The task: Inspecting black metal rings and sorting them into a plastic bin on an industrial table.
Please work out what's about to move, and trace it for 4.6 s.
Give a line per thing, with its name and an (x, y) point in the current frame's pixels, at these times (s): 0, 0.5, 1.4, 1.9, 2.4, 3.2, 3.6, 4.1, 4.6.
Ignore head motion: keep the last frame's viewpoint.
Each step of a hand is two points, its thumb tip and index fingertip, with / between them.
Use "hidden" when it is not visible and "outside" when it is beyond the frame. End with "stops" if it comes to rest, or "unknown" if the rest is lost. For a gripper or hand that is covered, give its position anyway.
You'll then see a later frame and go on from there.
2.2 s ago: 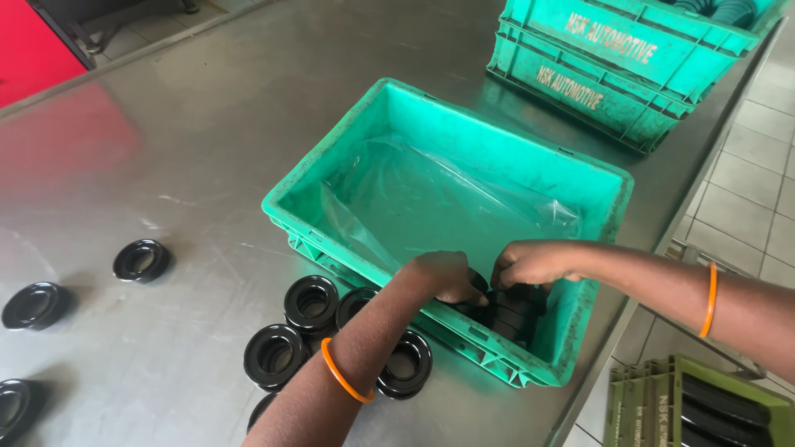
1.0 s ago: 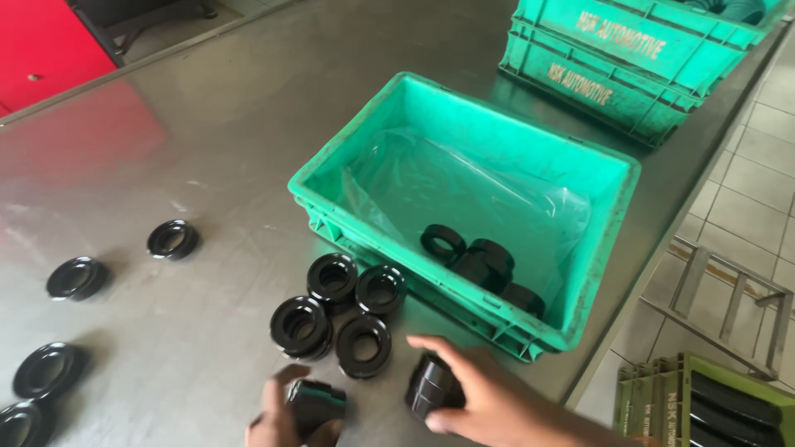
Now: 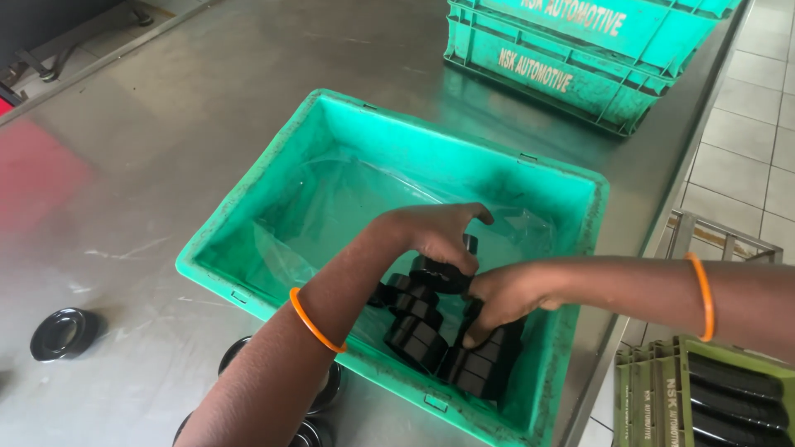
stack of black metal rings: (443, 268) (444, 287) (413, 276) (413, 276) (413, 276) hidden hidden hidden hidden
stack of black metal rings: (492, 335) (486, 319) (474, 327) (466, 332) stops
stack of black metal rings: (185, 431) (185, 431) outside (200, 444) outside (289, 270) (313, 289) (316, 289) (306, 285)
stack of black metal rings: (311, 436) (311, 436) (311, 436) (295, 444) outside (364, 308) (368, 314) (362, 310) (362, 310)
left hand: (467, 276)/(484, 216) (470, 291)/(478, 251) (242, 445)/(210, 398) outside/(221, 399) outside (325, 259)/(325, 207) (348, 250)/(349, 215) (350, 267)/(352, 214) (352, 259)/(351, 217)
right hand: (470, 345)/(473, 306) (473, 313)/(480, 288) (424, 390)/(415, 337) outside outside (336, 313)/(339, 274) (346, 311)/(354, 275) (371, 264)/(380, 254) (408, 259)/(432, 220)

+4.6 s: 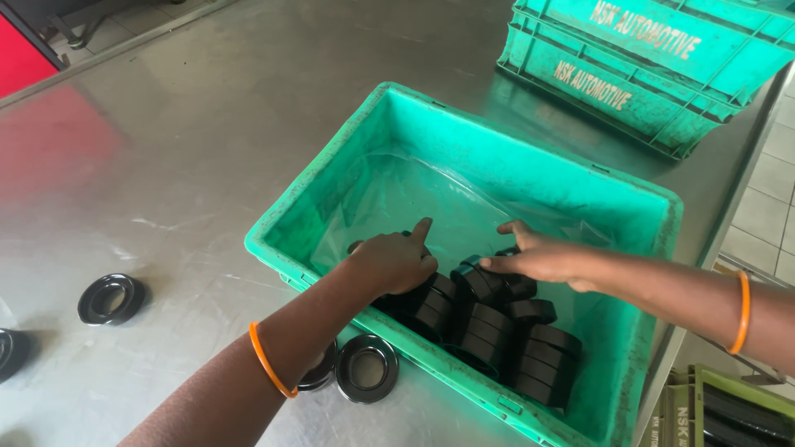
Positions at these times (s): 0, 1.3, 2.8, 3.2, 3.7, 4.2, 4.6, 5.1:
stack of black metal rings: (314, 366) (314, 366) (331, 346) (311, 362) (492, 223) (510, 278) (516, 289) hidden
stack of black metal rings: (366, 369) (366, 369) (366, 369) (366, 369) (366, 369) (366, 369) (383, 378) (360, 369)
left hand: (429, 260)/(424, 217) (523, 319)/(479, 279) (354, 390)/(353, 322) (322, 395)/(299, 328) (498, 258)/(497, 172) (554, 259)/(534, 270) (432, 334)/(419, 309) (393, 438)/(384, 356)
right hand: (483, 265)/(500, 228) (538, 299)/(479, 233) (535, 363)/(495, 293) (535, 369)/(499, 297) (552, 409)/(507, 307) (543, 374)/(502, 313) (539, 406)/(497, 321) (508, 348)/(485, 296)

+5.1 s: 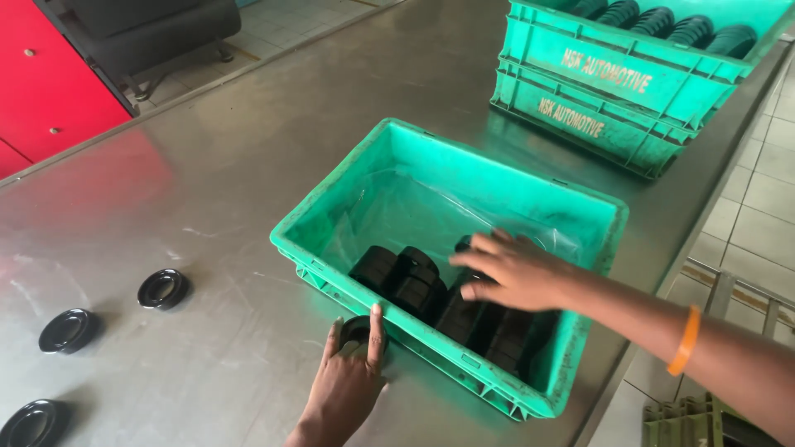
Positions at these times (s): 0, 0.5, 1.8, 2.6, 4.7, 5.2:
stack of black metal rings: (360, 337) (357, 344) (380, 204) (395, 235) (399, 238) hidden
left hand: (381, 381)/(373, 307) (367, 369)/(372, 309) (392, 220)/(393, 168) (418, 234)/(415, 213) unknown
right hand: (473, 303)/(460, 267) (449, 246)/(444, 231) (439, 243)/(443, 238) (478, 247)/(470, 250) (504, 241)/(504, 224) outside

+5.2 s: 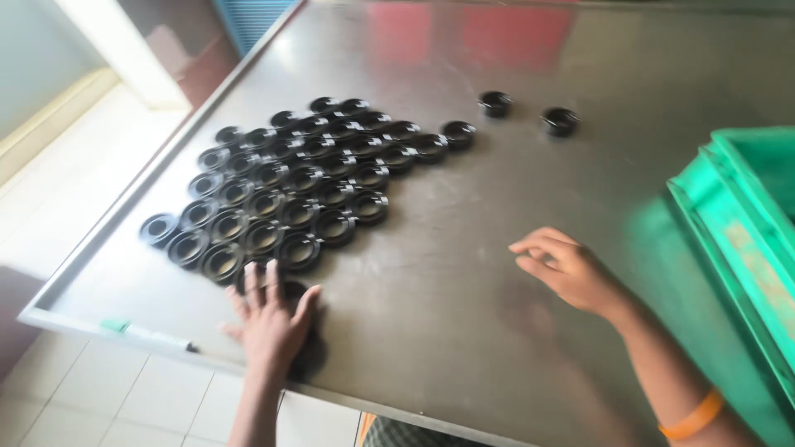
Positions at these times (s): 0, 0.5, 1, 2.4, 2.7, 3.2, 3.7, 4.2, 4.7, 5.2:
black metal ring: hidden hidden hidden (458, 303) (464, 317) (521, 313) (529, 296) (527, 306) (524, 303) (495, 292)
black metal ring: hidden (352, 143) (364, 136) (428, 198) (422, 192) stops
black metal ring: hidden (323, 139) (335, 132) (377, 170) stops
left hand: (317, 291)/(270, 262) (363, 276)/(333, 240) (392, 153)/(373, 132) (415, 230)/(425, 199) (458, 291)/(466, 272) (508, 300)/(525, 323) (524, 330)/(535, 322) (520, 331)/(531, 327) (518, 331)/(528, 324) (463, 274)/(501, 288)
right hand: (523, 263)/(515, 252) (394, 188)/(400, 166) (399, 195)/(410, 166) (375, 290)/(402, 255) (461, 340)/(463, 314) (531, 316)/(516, 289) (530, 309)/(523, 274) (529, 296)/(521, 267) (530, 309)/(522, 282) (506, 306)/(503, 277)

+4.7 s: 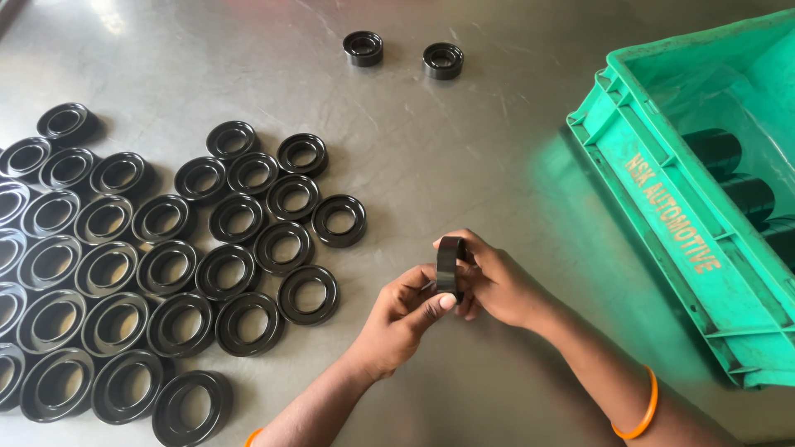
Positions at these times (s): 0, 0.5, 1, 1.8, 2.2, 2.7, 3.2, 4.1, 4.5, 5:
black metal ring: (450, 268) (414, 266) (412, 279) (531, 188) (523, 187) stops
black metal ring: (339, 220) (339, 220) (339, 220) (413, 232) (452, 267) (454, 270) (451, 272) (406, 282) (434, 253) (489, 193)
black metal ring: (308, 294) (308, 294) (308, 294) (308, 294) (308, 294) (308, 294) (308, 294) (308, 294) (326, 285) (349, 272)
left hand: (451, 300)/(460, 286) (375, 249)/(422, 249) (370, 245)/(427, 257) (416, 256)/(403, 242) (459, 298)/(460, 286) (459, 304)/(463, 294) (456, 302)/(460, 292) (353, 253)/(421, 254) (357, 254)/(331, 281) (371, 295)/(354, 285)
right hand: (457, 264)/(442, 237) (432, 274)/(421, 240) (406, 325)/(396, 282) (509, 200)/(511, 187) (468, 254)/(450, 225) (458, 272)/(445, 241) (456, 271)/(440, 238) (425, 313)/(415, 265) (430, 293)/(447, 270) (474, 220)/(494, 216)

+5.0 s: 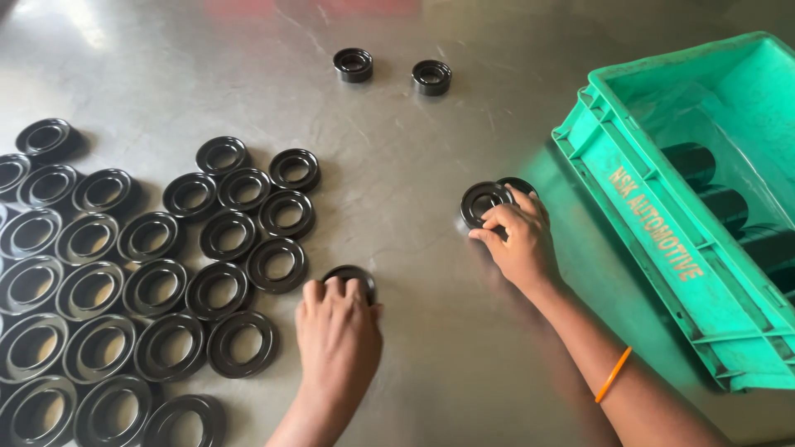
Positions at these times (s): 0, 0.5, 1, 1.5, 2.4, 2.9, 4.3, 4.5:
black metal ring: (349, 287) (430, 275) (448, 290) (451, 285) (427, 276) (410, 299) (474, 204) (474, 204)
black metal ring: (276, 264) (276, 264) (276, 264) (276, 264) (276, 264) (276, 264) (438, 293) (448, 291)
left hand: (372, 309)/(355, 300) (435, 297)/(430, 292) (457, 321)/(456, 307) (454, 319)/(457, 308) (395, 274)/(423, 276) (354, 269)/(423, 269) (450, 321)/(448, 313) (462, 329)/(458, 318)
right hand: (472, 233)/(491, 229) (475, 226)/(481, 214) (451, 282)/(435, 255) (454, 284)/(437, 254) (442, 279)/(431, 266) (431, 330)/(415, 279) (446, 278)/(430, 257) (452, 284)/(437, 259)

